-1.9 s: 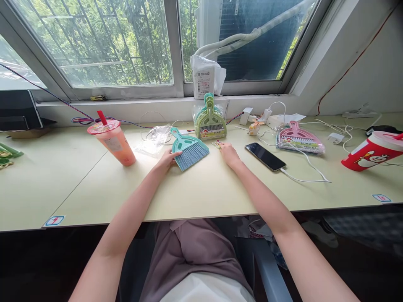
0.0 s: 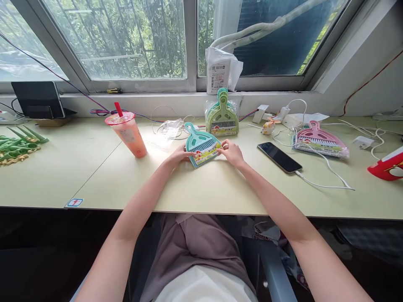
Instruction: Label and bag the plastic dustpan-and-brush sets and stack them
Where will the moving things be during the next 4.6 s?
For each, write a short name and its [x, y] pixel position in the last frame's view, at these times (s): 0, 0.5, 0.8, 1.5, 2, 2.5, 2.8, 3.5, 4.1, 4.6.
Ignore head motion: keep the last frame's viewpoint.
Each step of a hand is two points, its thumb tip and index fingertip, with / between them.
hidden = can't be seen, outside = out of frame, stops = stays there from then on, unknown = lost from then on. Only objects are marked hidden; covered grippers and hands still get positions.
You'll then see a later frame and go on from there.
teal dustpan-and-brush set: [201, 145] [203, 141] [205, 140] [213, 138] [208, 143] [205, 145] [205, 147] [204, 148] stops
colorful label card: [207, 154] [206, 148] [209, 146] [218, 142] [214, 147] [211, 149] [210, 151] [209, 152] stops
clear plastic bag: [166, 134] [166, 134] [166, 134] [166, 134] [166, 134] [163, 133] [164, 133] [163, 133] [175, 124] [179, 123]
left hand: [197, 155]/[196, 146] [196, 151]/[195, 144] [197, 151]/[196, 143] [171, 133]/[172, 138] [173, 145]/[170, 137] [167, 150]/[174, 149] [166, 149]/[173, 144] [171, 148]/[170, 143] [170, 146]/[171, 131] [176, 145]/[177, 132]
right hand: [216, 149]/[221, 148] [214, 145]/[218, 158] [209, 147]/[210, 150] [218, 145]/[220, 147] [213, 147]/[215, 150] [211, 150]/[213, 152] [211, 150]/[213, 152] [210, 151]/[212, 153] stops

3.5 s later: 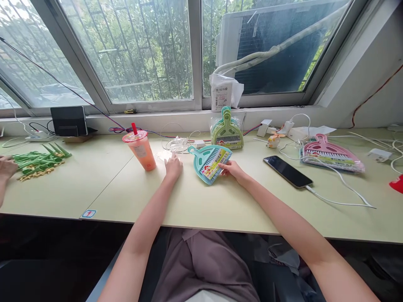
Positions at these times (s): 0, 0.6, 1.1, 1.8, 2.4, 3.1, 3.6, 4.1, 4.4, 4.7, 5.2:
clear plastic bag: [173, 148] [184, 140] [187, 140] [183, 142] [178, 133] [179, 146] [179, 143] [173, 148] [173, 148] [176, 141] [179, 136]
left hand: [179, 162]/[179, 157] [178, 159]/[179, 146] [184, 158]/[185, 146] [181, 157]/[180, 148] [172, 158]/[174, 140] [176, 162]/[183, 156] [180, 163]/[192, 153] [180, 164]/[186, 154] [180, 163]/[186, 154] [178, 159]/[185, 149] [180, 157]/[189, 143]

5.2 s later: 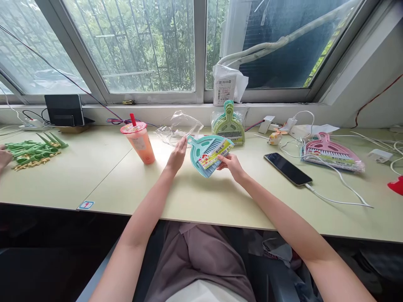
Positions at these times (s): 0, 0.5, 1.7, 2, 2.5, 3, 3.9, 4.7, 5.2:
teal dustpan-and-brush set: [210, 153] [206, 154] [213, 143] [211, 144] [211, 146] [211, 152] [216, 151] [221, 148] [220, 145]
colorful label card: [215, 154] [211, 156] [220, 151] [216, 152] [215, 154] [218, 156] [221, 157] [224, 155] [223, 152]
clear plastic bag: [179, 128] [180, 123] [204, 126] [206, 132] [210, 138] [210, 141] [217, 141] [222, 142] [221, 140]
left hand: [179, 151]/[188, 137] [180, 149]/[187, 133] [189, 150]/[187, 136] [187, 139]/[174, 133] [201, 151]/[194, 136] [206, 155]/[202, 141] [215, 164]/[205, 141] [220, 161]/[219, 155] [216, 158]/[213, 152]
right hand: [216, 154]/[218, 159] [213, 155]/[216, 161] [220, 150]/[221, 156] [217, 152]/[217, 156] [216, 155]/[217, 158] [221, 155]/[222, 157] [227, 150]/[228, 149] [232, 148]/[234, 148] [231, 147]/[231, 146]

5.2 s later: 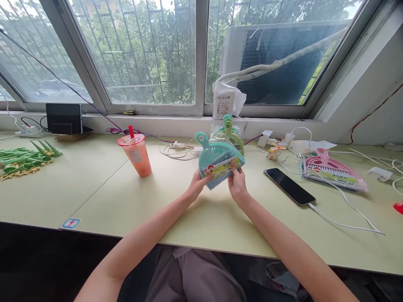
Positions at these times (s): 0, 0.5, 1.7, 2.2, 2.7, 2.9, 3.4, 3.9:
teal dustpan-and-brush set: [219, 160] [213, 157] [215, 157] [214, 157] [204, 155] [203, 158] [211, 163] [213, 160]
colorful label card: [222, 167] [217, 165] [218, 164] [217, 165] [206, 161] [205, 164] [212, 168] [214, 168]
clear plastic bag: [220, 155] [214, 154] [215, 154] [215, 155] [205, 156] [204, 158] [211, 164] [213, 161]
left hand: [216, 174]/[212, 167] [209, 171]/[207, 164] [210, 170]/[212, 166] [208, 171]/[207, 166] [196, 167]/[196, 163] [195, 168]/[195, 164] [202, 173]/[203, 173] [206, 175]/[205, 167]
right hand: [231, 162]/[231, 161] [221, 166]/[223, 162] [220, 168]/[225, 162] [219, 167]/[222, 163] [222, 164]/[218, 166] [220, 175]/[218, 161] [227, 166]/[228, 168] unknown

